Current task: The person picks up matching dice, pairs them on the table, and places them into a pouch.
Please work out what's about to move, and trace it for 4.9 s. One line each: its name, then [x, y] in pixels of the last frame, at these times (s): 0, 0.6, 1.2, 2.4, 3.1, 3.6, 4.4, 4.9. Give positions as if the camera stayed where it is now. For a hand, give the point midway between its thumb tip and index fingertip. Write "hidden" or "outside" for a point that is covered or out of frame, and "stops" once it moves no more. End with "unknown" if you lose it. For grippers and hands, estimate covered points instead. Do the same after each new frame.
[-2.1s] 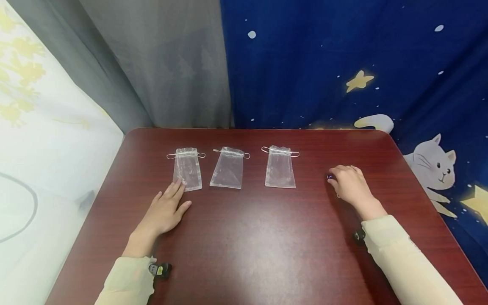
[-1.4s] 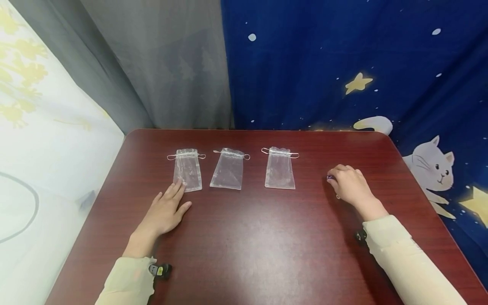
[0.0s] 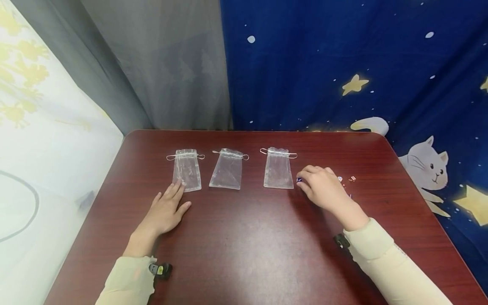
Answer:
blue die: [300, 180] [282, 183] [264, 188] [235, 202] [231, 209] stops
right hand: [294, 180] [276, 183] [257, 189] [229, 204] [226, 212] [230, 197] [247, 188] [257, 188]

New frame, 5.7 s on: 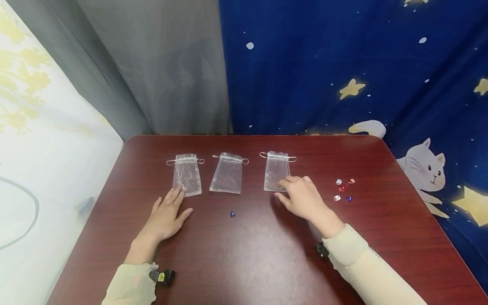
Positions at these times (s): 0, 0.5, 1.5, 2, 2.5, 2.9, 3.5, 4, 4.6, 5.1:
right hand: [273, 190] [280, 192] [291, 194] [297, 195] [304, 195] [309, 196] [315, 196] [321, 196] [328, 196] [335, 195]

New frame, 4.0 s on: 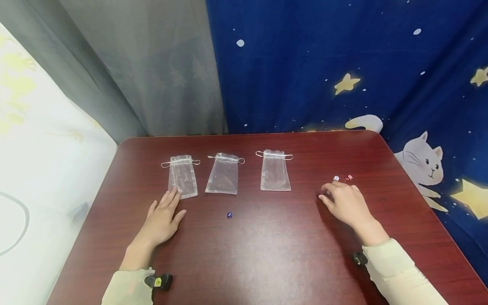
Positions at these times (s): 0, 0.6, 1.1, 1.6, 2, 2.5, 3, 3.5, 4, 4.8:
blue die: [347, 195] [347, 195] [347, 195] [347, 195] [347, 195] [347, 195] [347, 194] [348, 192] [344, 189] [330, 190]
right hand: [318, 194] [325, 194] [332, 193] [340, 194] [344, 193] [344, 195] [344, 197] [346, 195] [341, 193] [327, 193]

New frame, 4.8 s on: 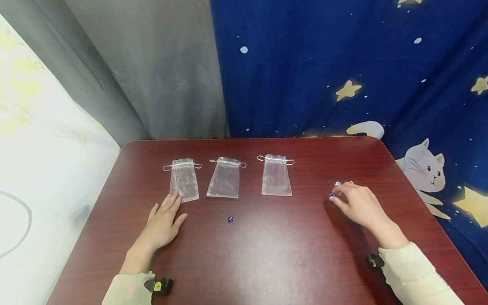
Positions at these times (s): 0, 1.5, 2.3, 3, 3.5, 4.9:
blue die: [332, 195] [303, 194] [293, 195] [282, 197] [275, 200] [255, 208]
right hand: [328, 197] [299, 196] [288, 197] [277, 200] [270, 202] [251, 210]

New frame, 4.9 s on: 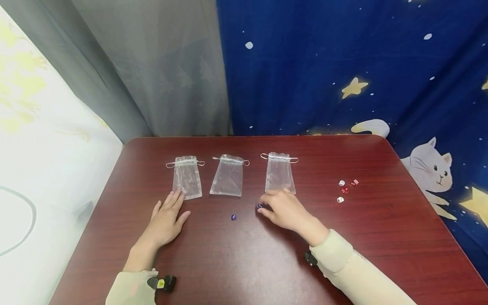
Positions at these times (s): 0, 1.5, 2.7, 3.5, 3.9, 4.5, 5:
sheer white drawstring pouch: [187, 177] [187, 177] [187, 177] [188, 181] [188, 178] [187, 171] [197, 168]
right hand: [255, 209] [255, 210] [246, 192] [247, 193] [244, 193] [242, 193] [239, 180]

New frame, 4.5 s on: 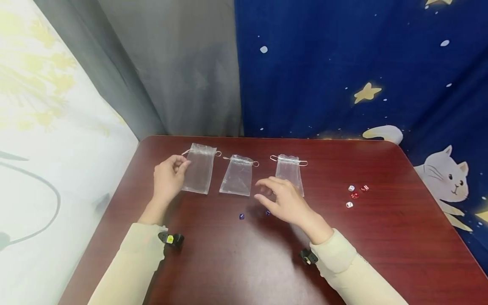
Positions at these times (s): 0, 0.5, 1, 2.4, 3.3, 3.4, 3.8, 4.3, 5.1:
sheer white drawstring pouch: [199, 169] [209, 166] [218, 172] [224, 176] [225, 176] [224, 177] [220, 178] [218, 179] [218, 182]
left hand: [183, 162] [192, 161] [201, 168] [209, 175] [204, 174] [203, 174] [200, 173] [199, 175] [200, 177]
right hand: [251, 192] [249, 179] [247, 167] [233, 175] [234, 176] [234, 176] [237, 173] [237, 190] [236, 209]

